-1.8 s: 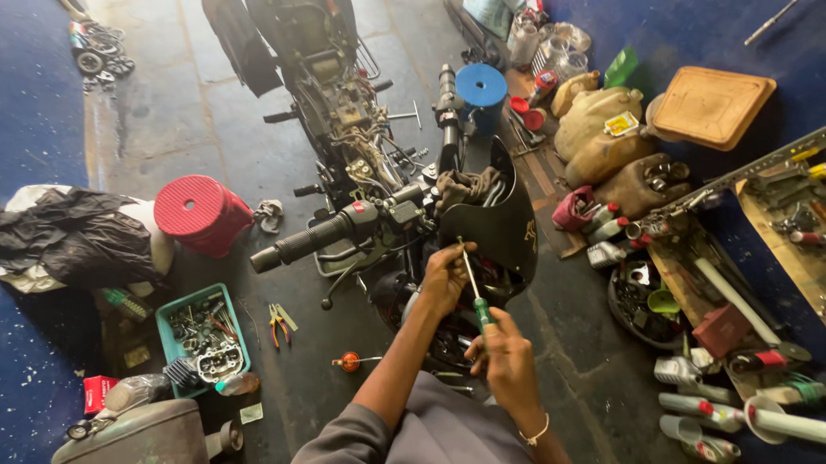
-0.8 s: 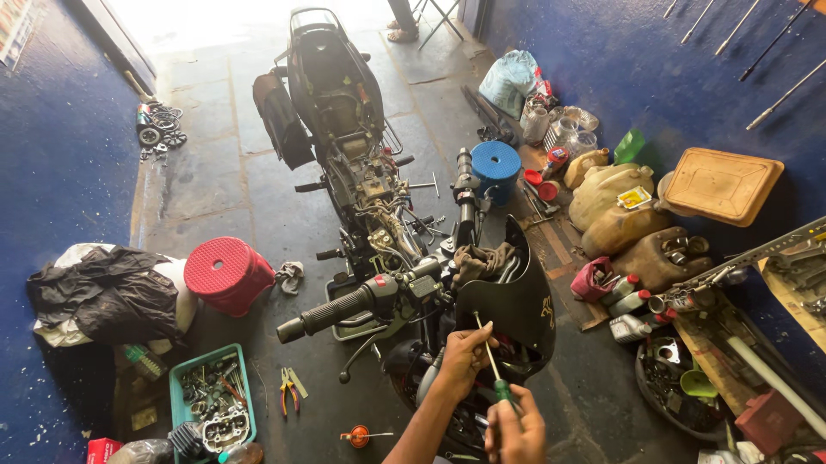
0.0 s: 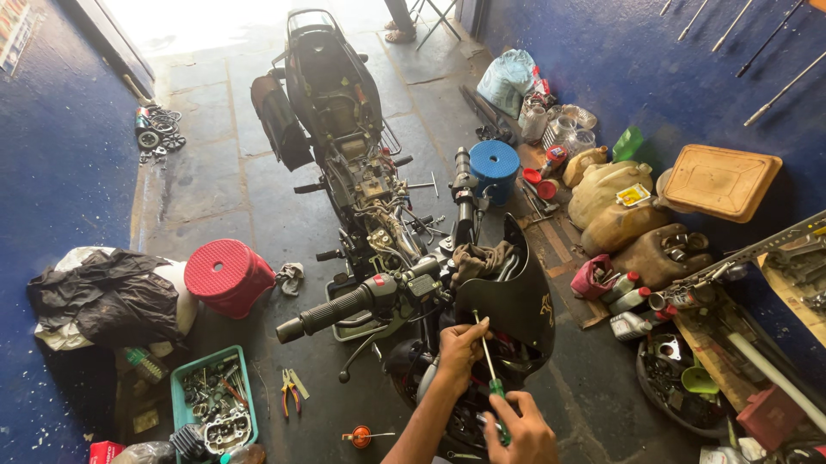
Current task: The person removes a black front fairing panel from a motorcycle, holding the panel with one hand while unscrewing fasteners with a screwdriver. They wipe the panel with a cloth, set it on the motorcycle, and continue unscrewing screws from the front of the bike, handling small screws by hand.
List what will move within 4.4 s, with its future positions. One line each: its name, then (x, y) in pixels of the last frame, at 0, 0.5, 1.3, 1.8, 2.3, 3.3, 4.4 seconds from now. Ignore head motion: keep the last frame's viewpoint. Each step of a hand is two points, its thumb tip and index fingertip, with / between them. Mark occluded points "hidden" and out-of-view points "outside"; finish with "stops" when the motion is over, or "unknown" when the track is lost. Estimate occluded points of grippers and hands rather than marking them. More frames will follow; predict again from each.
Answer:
left hand: (486, 321)/(486, 338) (473, 307)/(465, 304) (471, 301)/(469, 304) stops
right hand: (491, 418)/(496, 397) (501, 401)/(506, 380) (486, 412)/(488, 412) (483, 422)/(493, 429) (491, 411)/(503, 423) (492, 400)/(500, 390) (479, 412)/(486, 418)

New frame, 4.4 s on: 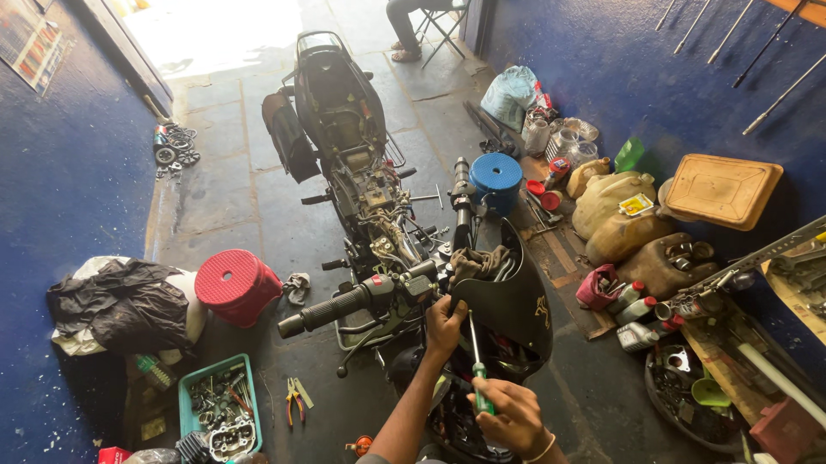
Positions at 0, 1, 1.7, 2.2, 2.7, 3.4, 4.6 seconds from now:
green-handled screwdriver: (478, 365) (471, 362) (476, 357) (478, 352) (479, 347) (467, 352) (470, 358)
right hand: (469, 402)/(474, 406) (466, 398)/(482, 405) (464, 390)/(480, 401) (470, 376)/(482, 387) (476, 375)/(489, 376) (459, 380)/(473, 389) (470, 385)/(475, 370)

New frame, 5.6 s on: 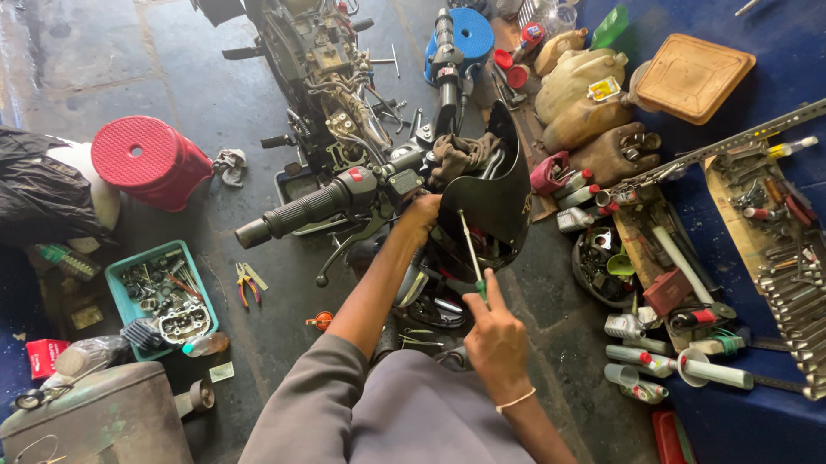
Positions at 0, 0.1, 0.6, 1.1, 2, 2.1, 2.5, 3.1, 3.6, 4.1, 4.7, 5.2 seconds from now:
green-handled screwdriver: (478, 271) (475, 270) (483, 262) (487, 272) (489, 285) (492, 285) (485, 290) (487, 289) (494, 292) (520, 317) (529, 314) (526, 306)
left hand: (453, 194)/(457, 202) (450, 191)/(452, 202) (470, 247)/(472, 255) (474, 244)/(476, 254) (473, 243)/(478, 245) (472, 245)/(480, 243) (461, 242)/(466, 241) (464, 225)/(469, 232) (472, 213)/(469, 224) (487, 214)/(474, 224) (489, 221)/(474, 229) (464, 211)/(467, 222)
right hand: (483, 315)/(470, 292) (474, 316)/(467, 293) (489, 305)/(484, 288) (485, 304)/(487, 274) (497, 295)/(479, 273) (510, 299)/(485, 277) (501, 307)/(470, 280) (493, 301)/(472, 281) (489, 302)/(486, 300) (510, 328)/(510, 319) (519, 321)/(517, 314) (515, 313)/(515, 304)

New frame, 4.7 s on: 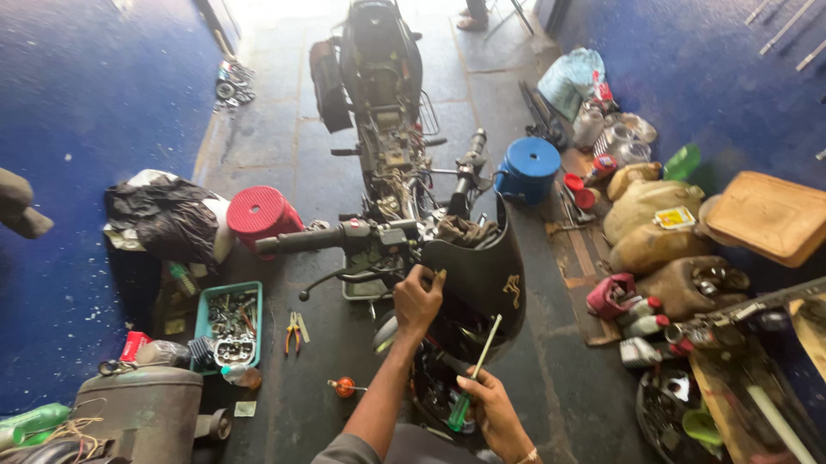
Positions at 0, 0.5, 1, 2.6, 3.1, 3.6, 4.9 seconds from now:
green-handled screwdriver: (474, 376) (484, 375) (579, 354) hidden hidden hidden hidden
small metal screw: (435, 275) hidden hidden hidden hidden hidden outside
left hand: (442, 272)/(432, 279) (432, 266)/(439, 279) (424, 275)/(437, 276) unknown
right hand: (461, 379)/(463, 374) (470, 379)/(473, 371) (553, 369)/(557, 356) (743, 411)/(744, 396) outside/(753, 452) (756, 454)/(757, 439) outside

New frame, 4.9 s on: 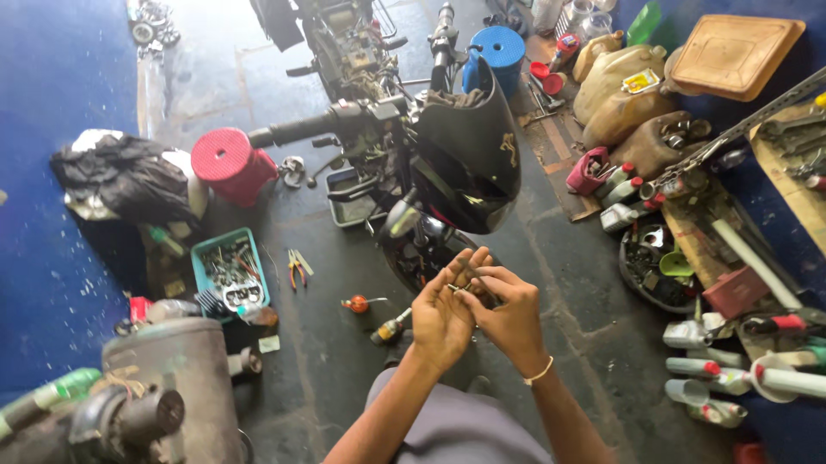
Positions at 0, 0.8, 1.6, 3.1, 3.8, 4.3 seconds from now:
green-handled screwdriver: hidden (461, 221) (428, 239) (438, 170) (435, 155) (428, 156)
small metal screw: (454, 289) (422, 214) (416, 196) (433, 136) stops
left hand: (442, 269)/(466, 251) (418, 214)/(429, 214) (408, 187)/(420, 187) (431, 135)/(441, 139) (440, 149)/(452, 155) (436, 146)/(446, 158)
right hand: (464, 291)/(473, 283) (426, 215)/(431, 214) (427, 263)/(430, 243) (438, 187)/(443, 186) (435, 168)/(443, 152) (430, 180)/(435, 174)

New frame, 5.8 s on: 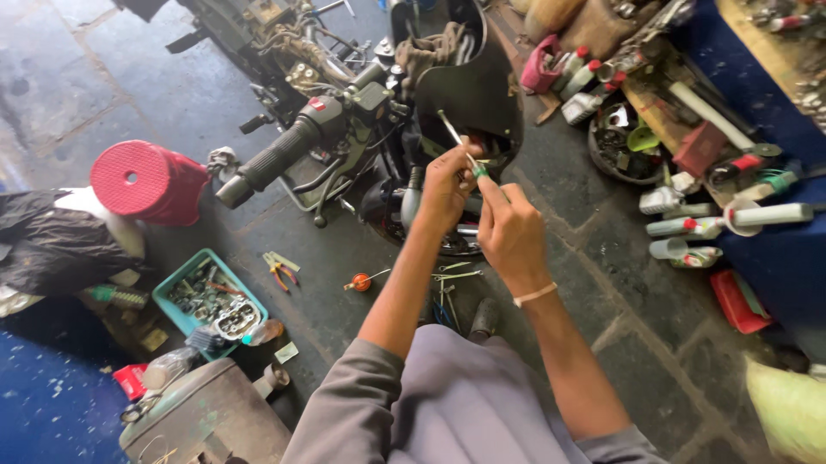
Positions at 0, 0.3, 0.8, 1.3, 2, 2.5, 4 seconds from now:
green-handled screwdriver: (474, 164) (473, 166) (470, 167) (474, 163) (479, 173) (491, 172) (489, 170)
left hand: (464, 145)/(476, 155) (467, 144)/(475, 158) (467, 141)/(475, 159) (466, 137)/(480, 157) (458, 136)/(472, 154) (461, 132)/(472, 150) (436, 97)/(435, 102)
right hand: (486, 194)/(482, 175) (485, 193)/(488, 173) (483, 195)/(485, 183) (505, 183)/(494, 179) (491, 200)/(493, 183) (497, 190)/(501, 176) (500, 185)/(501, 170)

